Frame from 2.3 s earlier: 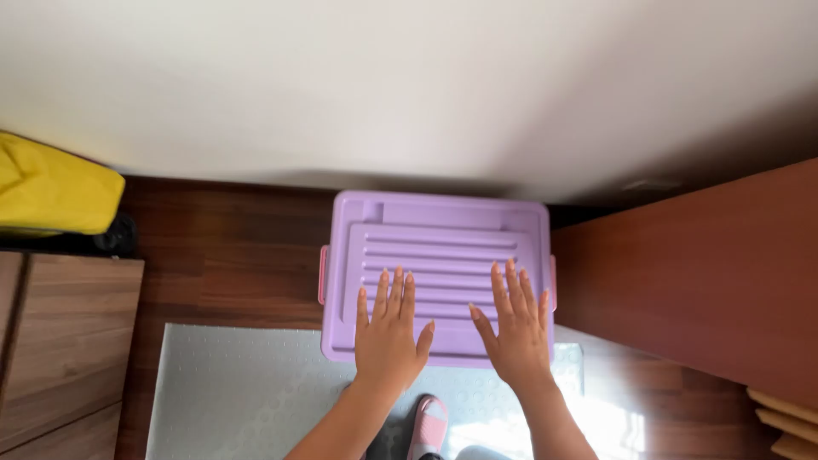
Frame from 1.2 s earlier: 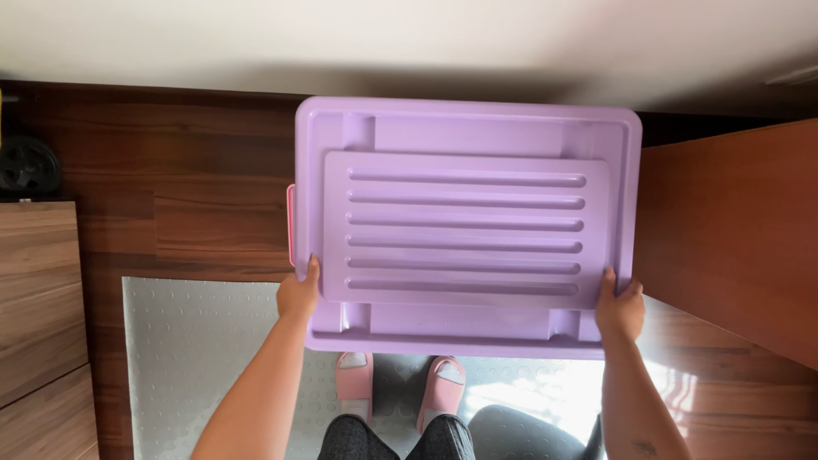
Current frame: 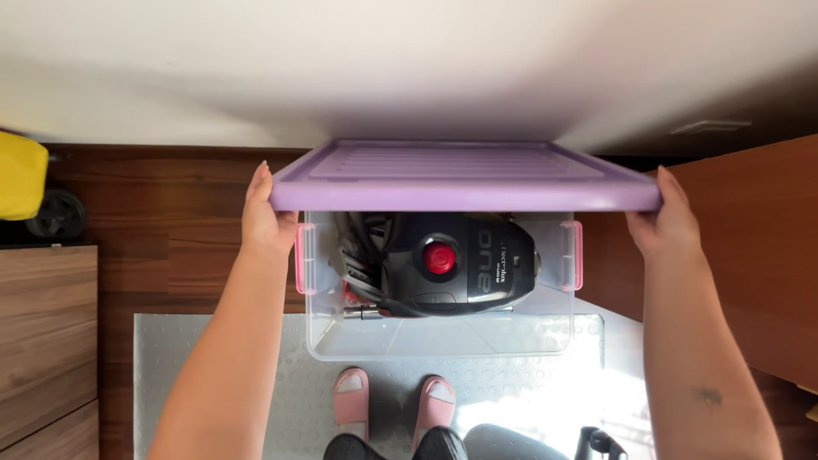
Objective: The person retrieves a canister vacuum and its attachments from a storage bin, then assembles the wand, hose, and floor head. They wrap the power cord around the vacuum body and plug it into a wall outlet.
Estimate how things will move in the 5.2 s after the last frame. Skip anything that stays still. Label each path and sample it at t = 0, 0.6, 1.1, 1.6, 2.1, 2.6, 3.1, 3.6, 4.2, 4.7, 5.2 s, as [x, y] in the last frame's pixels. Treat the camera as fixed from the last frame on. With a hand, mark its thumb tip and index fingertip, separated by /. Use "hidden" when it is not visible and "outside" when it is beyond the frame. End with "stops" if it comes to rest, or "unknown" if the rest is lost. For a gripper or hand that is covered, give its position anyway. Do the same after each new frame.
purple plastic bin lid: [458, 176] [444, 126] stops
black canister vacuum body: [458, 262] [458, 262] [458, 262] [446, 267] [446, 271] [440, 259] [431, 261] [447, 413] [447, 413] [432, 249] [425, 294]
gray vacuum floor head: [359, 262] [359, 262] [359, 262] [370, 261] [368, 262] [345, 260] [327, 281] [544, 366] hidden outside hidden
left hand: [267, 171]/[263, 163] [289, 200]/[298, 183] [348, 279]/[311, 255] [351, 265]/[319, 260] [350, 281]/[321, 263] [337, 310]/[321, 268] [354, 326]/[351, 273] [445, 402]/[509, 390] [479, 368]/[451, 299] [417, 352]/[400, 332] [392, 429]/[358, 407]
right hand: [663, 170]/[665, 168] [613, 190]/[614, 191] [528, 285]/[530, 296] [529, 265]/[511, 265] [538, 266]/[512, 272] [509, 256]/[509, 253] [439, 265]/[467, 248] [565, 237]/[541, 212] outside/[405, 322] [439, 228]/[476, 218] [428, 292]/[462, 306]

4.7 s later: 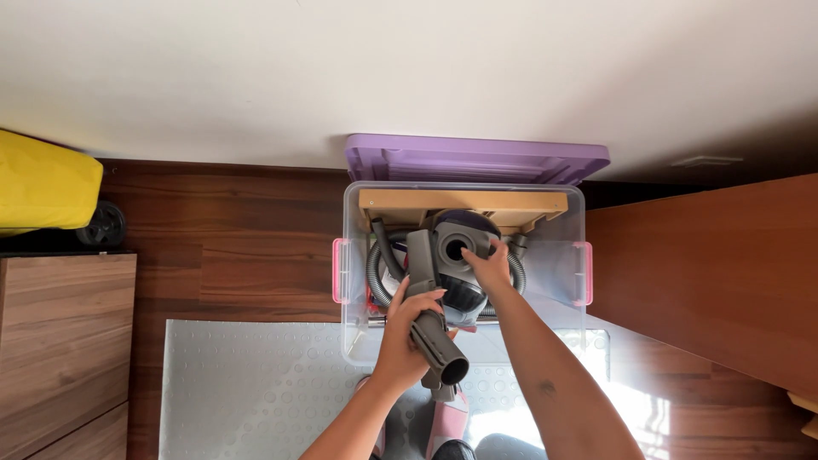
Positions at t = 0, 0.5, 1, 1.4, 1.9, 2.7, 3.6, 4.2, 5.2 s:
black canister vacuum body: [460, 262] [456, 294] outside outside outside [226, 441] stops
gray vacuum floor head: [431, 313] [412, 343] outside outside outside outside [265, 436] [354, 356] [336, 354]
gray ribbed vacuum hose: [378, 268] [378, 268] [378, 268] [378, 268] [378, 268] [378, 268] [378, 268] [378, 268] [409, 299]
chrome metal wand: [381, 321] [381, 321] [381, 321] [381, 321] [381, 321] [381, 321] [381, 321] [381, 321] [391, 342]
left hand: [453, 332]/[442, 314] [443, 370]/[422, 351] outside outside outside outside [291, 457]/[273, 459] [373, 367]/[364, 372] [358, 369]/[352, 377]
right hand: [463, 248]/[492, 242] [455, 298]/[482, 309] [337, 422]/[381, 421] outside outside/[137, 457] [203, 437]/[216, 403] [463, 366]/[466, 361] [461, 353]/[459, 321] [420, 355]/[414, 331]

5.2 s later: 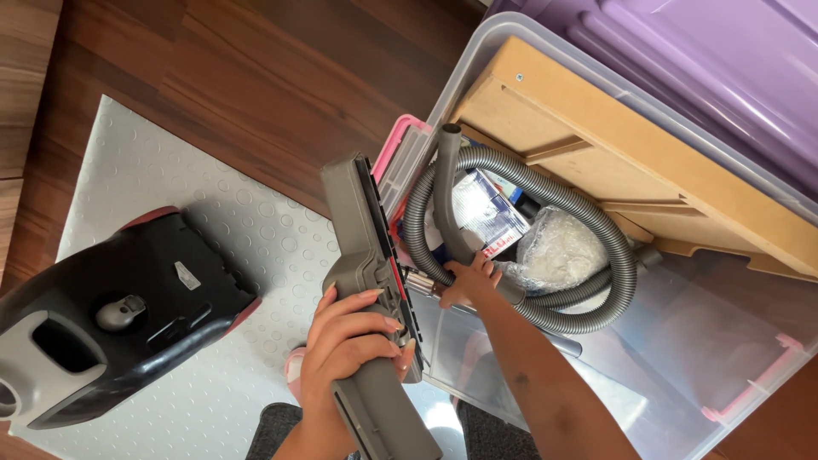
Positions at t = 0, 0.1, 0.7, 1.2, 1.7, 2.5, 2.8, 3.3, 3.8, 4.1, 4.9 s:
gray vacuum floor head: [371, 291] [370, 292] [421, 289] [425, 289] [425, 361] hidden hidden hidden hidden hidden hidden
gray ribbed vacuum hose: [518, 236] [517, 237] [550, 249] [550, 251] [553, 257] hidden hidden hidden hidden hidden hidden
chrome metal wand: [492, 313] [492, 314] [544, 347] [551, 350] [497, 357] hidden hidden hidden hidden hidden hidden
left hand: [408, 339]/[395, 354] [405, 337]/[396, 356] [462, 362]/[461, 373] [462, 353]/[465, 364] [481, 415]/[460, 422] unknown
right hand: [447, 308]/[445, 270] [446, 310]/[445, 264] [457, 322]/[454, 280] [443, 317]/[450, 281] [508, 374]/[484, 314] unknown

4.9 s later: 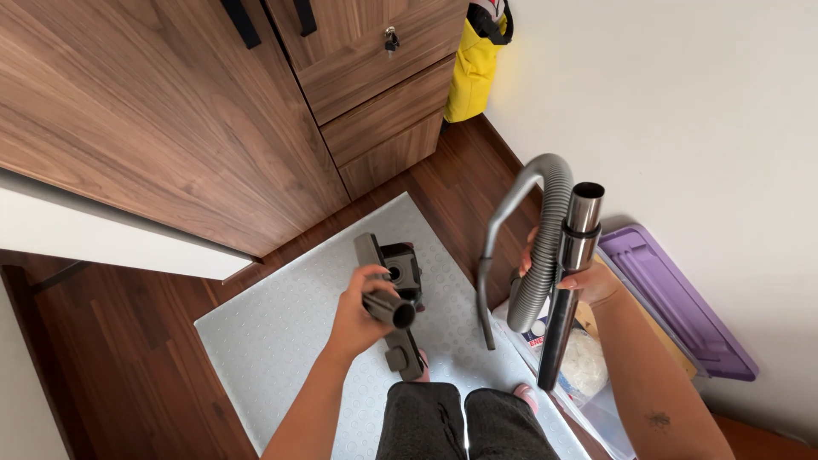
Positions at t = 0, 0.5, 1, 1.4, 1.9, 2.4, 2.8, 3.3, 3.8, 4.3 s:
gray vacuum floor head: [389, 310] [421, 363] [423, 357] [432, 339] [429, 326] [418, 312] [405, 322] [386, 312] [418, 282] [439, 356]
gray ribbed vacuum hose: [537, 243] [482, 241] [461, 247] [446, 248] [445, 248] [438, 252] [441, 282] [426, 260] [443, 227] [453, 236]
chrome metal wand: [569, 281] [510, 275] [495, 282] [494, 256] [521, 240] [618, 214] [595, 233] [628, 226] [474, 300] [414, 301]
left hand: [409, 318]/[386, 274] [459, 347]/[459, 273] [468, 338]/[458, 259] [471, 298]/[427, 221] [467, 288]/[426, 203] [449, 279]/[428, 216] [447, 303]/[449, 236] [421, 282]/[428, 223] [452, 255]/[440, 195] [456, 277]/[468, 223]
right hand: [569, 290]/[529, 235] [485, 303]/[463, 242] [474, 281]/[474, 265] [465, 280]/[454, 224] [480, 249]/[490, 221] [669, 200]/[627, 177] [710, 168]/[635, 157] [776, 162]/[706, 162] [542, 210]/[496, 221] [440, 224]/[407, 254]

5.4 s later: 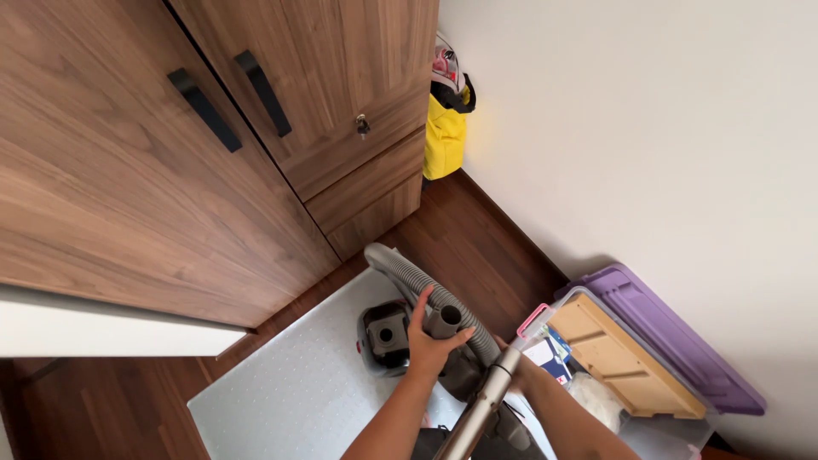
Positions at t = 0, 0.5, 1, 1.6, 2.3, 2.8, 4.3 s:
gray vacuum floor head: [460, 368] [503, 373] [495, 392] [473, 437] [436, 430] [412, 387] [375, 340]
gray ribbed vacuum hose: [441, 296] [508, 210] [532, 303] [503, 364] [451, 342] [446, 326] [438, 366]
left hand: [477, 328]/[433, 282] [488, 338]/[432, 321] [500, 372]/[477, 369] [482, 432]/[460, 431] [454, 432]/[434, 435] [435, 392]/[421, 383] [389, 346]/[384, 334]
right hand: [500, 342]/[493, 359] [572, 152]/[577, 151] [529, 212]/[499, 182] [455, 321]/[454, 311] [410, 326]/[415, 313] [405, 316]/[418, 311] [381, 379]/[362, 339]

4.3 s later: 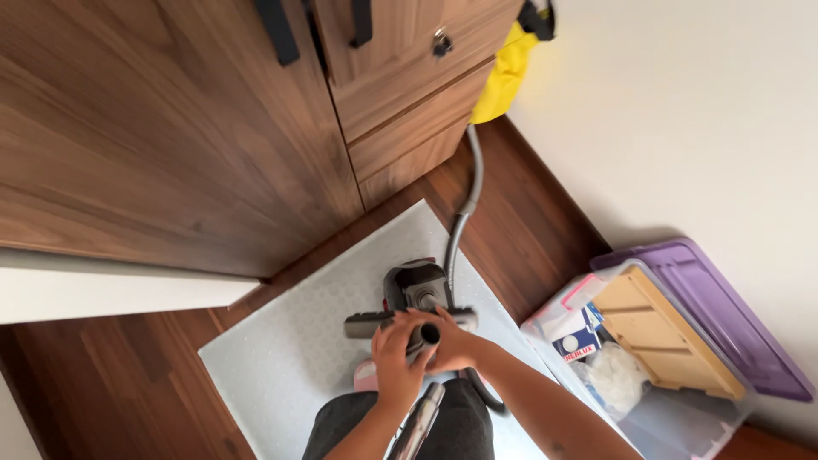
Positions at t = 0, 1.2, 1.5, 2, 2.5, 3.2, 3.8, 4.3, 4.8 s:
gray vacuum floor head: [412, 326] [497, 309] [531, 339] [597, 297] [614, 292] [641, 352] [597, 363] [556, 345] [629, 317]
chrome metal wand: [419, 422] [362, 299] [494, 250] [635, 201] [631, 214] [637, 284] [601, 287] [575, 286] [590, 282]
left hand: [434, 340]/[427, 323] [428, 260]/[395, 284] [580, 260]/[541, 235] [707, 211]/[655, 160] [529, 297]/[511, 279] [686, 321]/[674, 308] [629, 291]/[621, 285] [601, 287]/[593, 282] [635, 277]/[625, 265]
right hand: [414, 370]/[393, 321] [492, 312]/[495, 288] [494, 359]/[499, 255] [572, 309]/[558, 270] [588, 295]/[614, 258] [596, 363]/[597, 333] [592, 374]/[597, 365] [562, 362]/[569, 357] [555, 278]/[559, 256]

